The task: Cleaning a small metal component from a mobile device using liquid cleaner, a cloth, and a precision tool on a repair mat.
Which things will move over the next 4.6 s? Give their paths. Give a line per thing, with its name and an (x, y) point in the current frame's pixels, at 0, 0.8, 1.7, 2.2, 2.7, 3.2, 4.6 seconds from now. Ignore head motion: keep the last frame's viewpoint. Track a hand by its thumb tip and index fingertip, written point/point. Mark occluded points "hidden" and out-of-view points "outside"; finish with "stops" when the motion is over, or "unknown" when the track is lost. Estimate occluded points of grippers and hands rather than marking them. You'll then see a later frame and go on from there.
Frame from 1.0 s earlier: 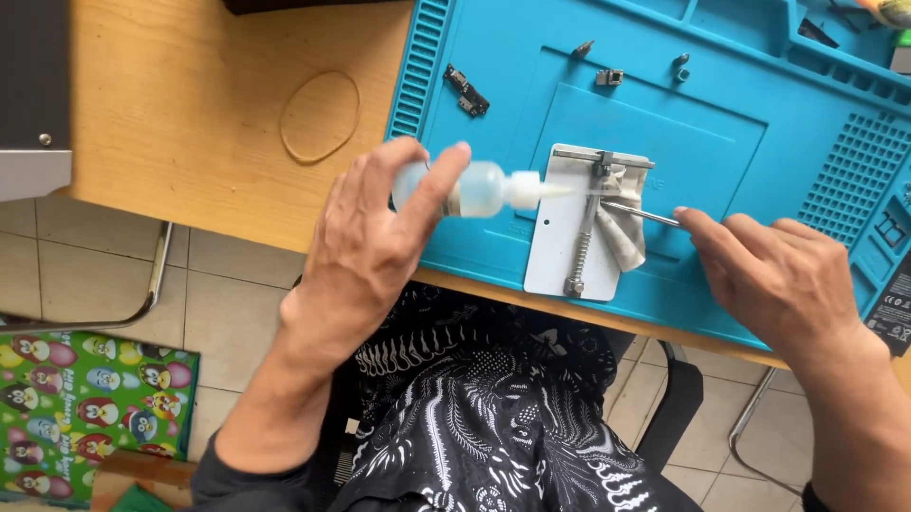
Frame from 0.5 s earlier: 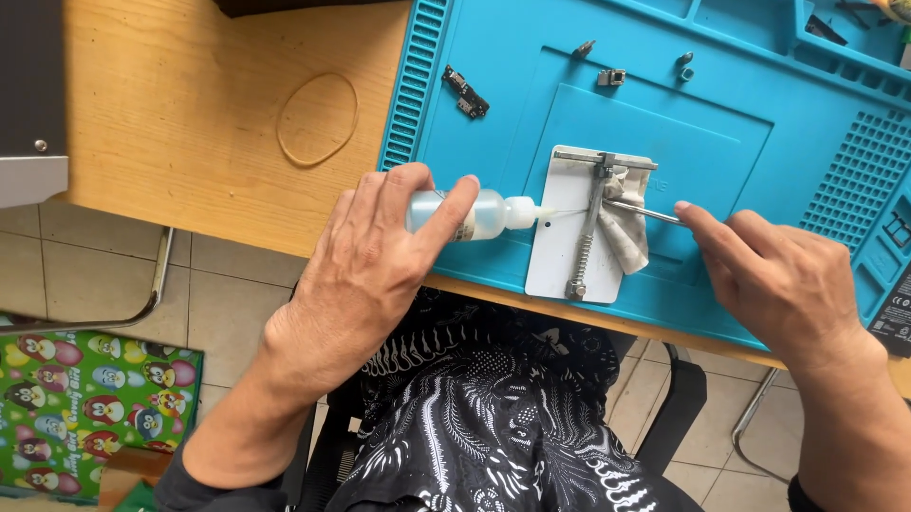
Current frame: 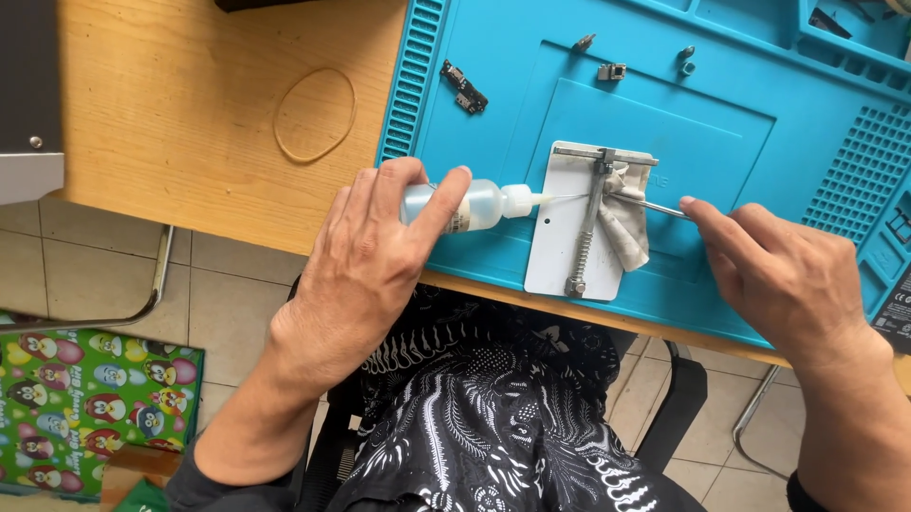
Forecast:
translucent squeeze bottle with needle tip: (473, 205) (315, 131) (239, 119) (223, 96) (222, 95) (233, 90) (242, 107)
metal tweezers: (651, 206) (643, 247) (653, 229) (660, 216) (632, 246) (635, 234) (643, 253)
small stained white cloth: (625, 223) (635, 236) (619, 231) (620, 225) (610, 249) (620, 228) (603, 241)
left hand: (408, 201)/(459, 176) (362, 161)/(290, 109) (304, 121)/(225, 89) (288, 112)/(177, 68) (302, 123)/(135, 69) (307, 111)/(186, 55) (601, 188)/(605, 154)
right hand: (722, 217)/(689, 203) (725, 235)/(692, 239) (709, 223)/(691, 226) (720, 217)/(699, 221) (692, 246)/(680, 246) (697, 230)/(683, 238) (699, 259)/(687, 255)

